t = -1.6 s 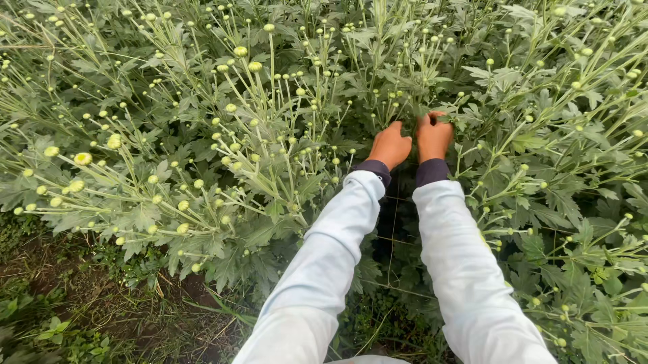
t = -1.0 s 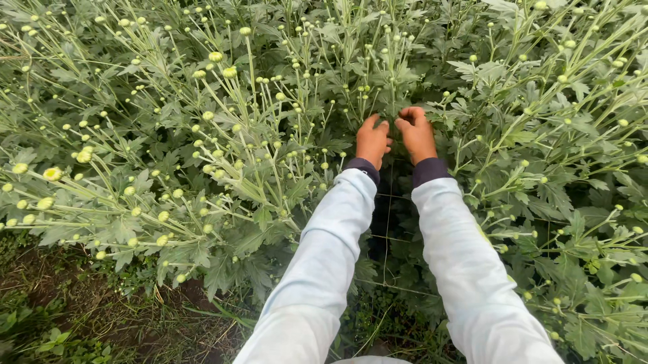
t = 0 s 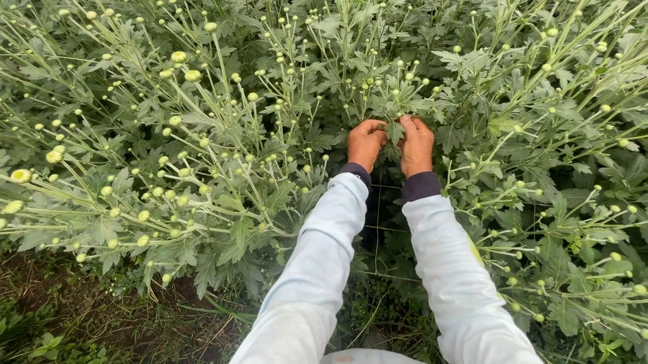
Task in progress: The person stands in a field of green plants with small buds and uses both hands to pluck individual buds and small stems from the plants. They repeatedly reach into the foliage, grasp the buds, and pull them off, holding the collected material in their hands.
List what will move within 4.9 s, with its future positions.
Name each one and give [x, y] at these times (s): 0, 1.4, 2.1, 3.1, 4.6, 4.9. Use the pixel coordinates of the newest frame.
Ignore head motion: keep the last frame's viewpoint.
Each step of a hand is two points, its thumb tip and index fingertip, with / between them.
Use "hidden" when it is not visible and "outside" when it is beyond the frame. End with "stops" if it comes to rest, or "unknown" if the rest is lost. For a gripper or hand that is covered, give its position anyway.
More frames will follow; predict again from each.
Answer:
leafy stem with small buds: [397, 103] [391, 112] [393, 116] [410, 131] [410, 145] [408, 142]
left hand: [383, 134]/[386, 126] [377, 134]/[378, 129] [379, 134]/[379, 139] [387, 133]/[390, 137] [393, 135]/[394, 129] [391, 130]/[394, 126]
right hand: [405, 118]/[403, 119] [398, 139]/[396, 128] [400, 142]/[398, 130] [406, 144]/[406, 138] [398, 147]/[399, 136] [403, 148]/[405, 138]

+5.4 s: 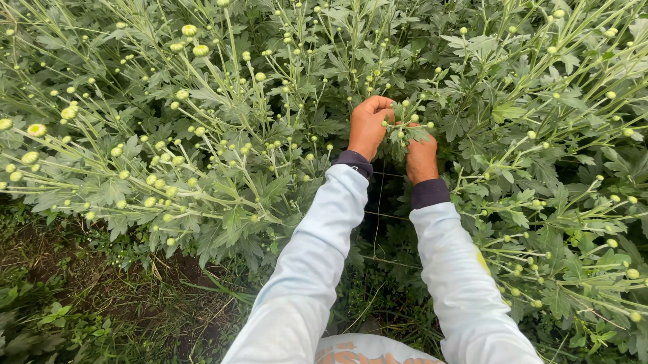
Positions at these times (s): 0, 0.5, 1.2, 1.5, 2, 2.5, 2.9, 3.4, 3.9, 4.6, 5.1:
leafy stem with small buds: [407, 123] [434, 75] hidden hidden hidden hidden hidden hidden hidden hidden hidden
left hand: [390, 116]/[395, 108] [368, 103]/[353, 83] [358, 107]/[346, 89] [355, 106]/[344, 89] [351, 104]/[342, 90] [352, 105]/[342, 91] [355, 108]/[345, 93] [358, 110]/[347, 94] [353, 107]/[343, 92] [358, 69]/[338, 67] [352, 73]/[331, 68]
right hand: [405, 137]/[407, 123] [416, 126]/[431, 102] [420, 59]/[430, 56] [417, 52]/[418, 52] [402, 66]/[407, 61] [402, 87]/[406, 79] [412, 99]/[419, 86] [378, 98]/[385, 95] [406, 111]/[403, 108] [393, 107]/[398, 104] [391, 103]/[394, 105]

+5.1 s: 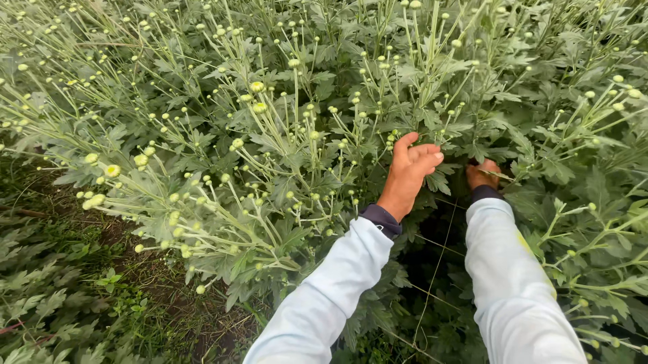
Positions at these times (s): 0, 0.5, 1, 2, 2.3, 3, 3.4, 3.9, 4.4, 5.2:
left hand: [440, 155]/[415, 137] [445, 150]/[417, 133] [440, 162]/[414, 142] [438, 167]/[416, 145] [437, 170]/[415, 147] [438, 171]/[409, 150] [440, 171]/[411, 150] [442, 175]/[414, 153] [444, 209]/[448, 200] [404, 204]/[404, 183]
right hand: [470, 166]/[473, 169] [473, 176]/[474, 175] [472, 172]/[472, 180] [484, 113]/[485, 97] [502, 122]/[501, 97] [510, 98]/[510, 93] [531, 91]/[524, 99] [531, 116]/[531, 112] [496, 147]/[489, 136] [429, 190]/[429, 183]

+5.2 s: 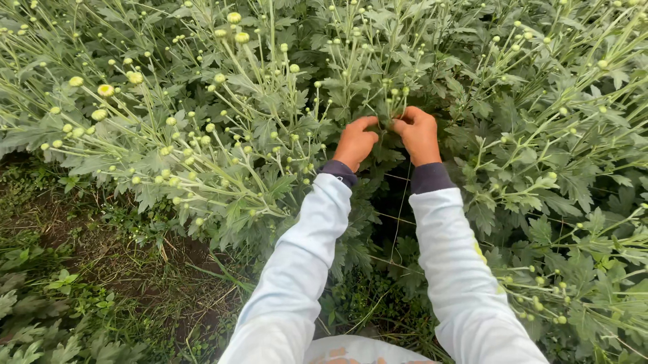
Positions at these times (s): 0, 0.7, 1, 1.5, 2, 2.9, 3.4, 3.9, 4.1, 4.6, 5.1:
small bud sprig: hidden hidden hidden [408, 96] [404, 114] [402, 122] [405, 126] [388, 119] [387, 125] hidden hidden
left hand: [376, 134]/[373, 118] [434, 140]/[444, 124] [399, 116]/[402, 99] [403, 107]/[400, 91] [397, 105]/[401, 110] [395, 112]/[400, 118] [400, 121]/[403, 119] [386, 117]/[389, 115] [386, 118]/[390, 114] [382, 117]/[391, 116] [387, 89]/[370, 70]
right hand: [395, 122]/[394, 117] [415, 142]/[416, 137] [439, 78]/[435, 77] [418, 89]/[411, 98] [408, 123]/[409, 122] [406, 137]/[403, 139] [411, 136]/[408, 134] [416, 131]/[411, 110] [437, 94]/[444, 73] [437, 74]/[426, 59] [438, 82]/[434, 78]

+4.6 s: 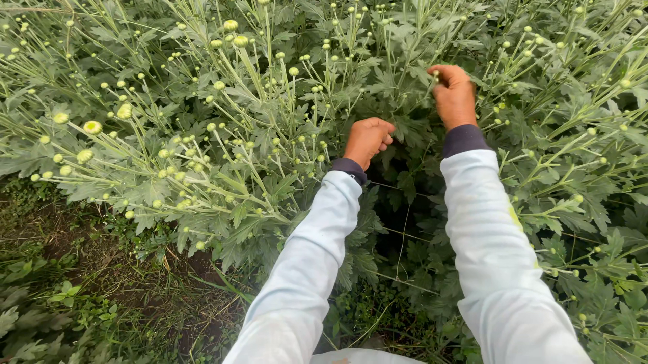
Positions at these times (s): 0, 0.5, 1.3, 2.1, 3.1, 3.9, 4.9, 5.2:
tall leafy stem with large buds: [410, 51] [410, 51] [431, 65] [429, 79] [426, 89] [431, 86] [443, 88] [449, 90]
left hand: [384, 133]/[393, 132] [389, 106]/[371, 86] [401, 103]/[407, 96] [394, 110]/[399, 105] [397, 119]/[404, 116] [401, 123]/[404, 120] [406, 129]/[410, 104] [402, 119]/[404, 98]
right hand: [441, 88]/[429, 72] [442, 95]/[438, 92] [457, 80]/[450, 95] [451, 106]/[450, 111] [434, 104]/[434, 107] [463, 134]/[463, 143] [447, 131]/[433, 129] [425, 142]/[423, 123]

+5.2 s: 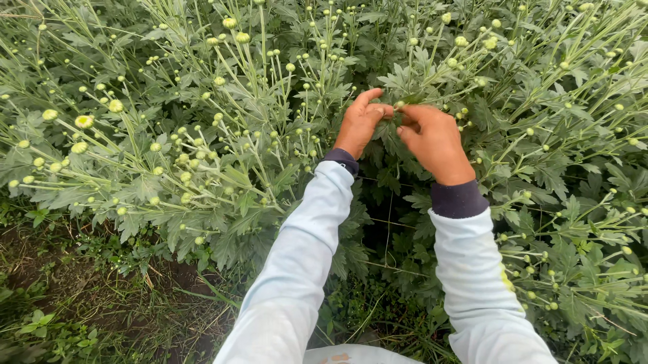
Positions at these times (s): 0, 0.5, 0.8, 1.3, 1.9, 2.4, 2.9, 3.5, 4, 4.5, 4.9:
tall leafy stem with large buds: [421, 79] [420, 83] [421, 84] [423, 82] [427, 82] [422, 70] [390, 50] stops
thin bud stalk: hidden hidden hidden hidden hidden hidden hidden [357, 121] [368, 113] [375, 116] [367, 112]
left hand: [380, 110]/[380, 90] [383, 97]/[385, 100] [384, 97]/[385, 98] [372, 97]/[378, 87] [378, 121]/[379, 117] [354, 127]/[357, 128] [326, 129]/[327, 122] [340, 136]/[340, 121] [342, 138]/[342, 127] [328, 135]/[329, 126] [336, 149]/[337, 154]
right hand: [404, 127]/[400, 110] [398, 124]/[401, 121] [408, 121]/[408, 119] [410, 121]/[409, 118] [415, 119]/[414, 116] [415, 103]/[416, 99] [333, 110]/[341, 111] [351, 133]/[347, 126] [361, 109]/[357, 118] [363, 123]/[362, 118] [364, 129]/[360, 116]

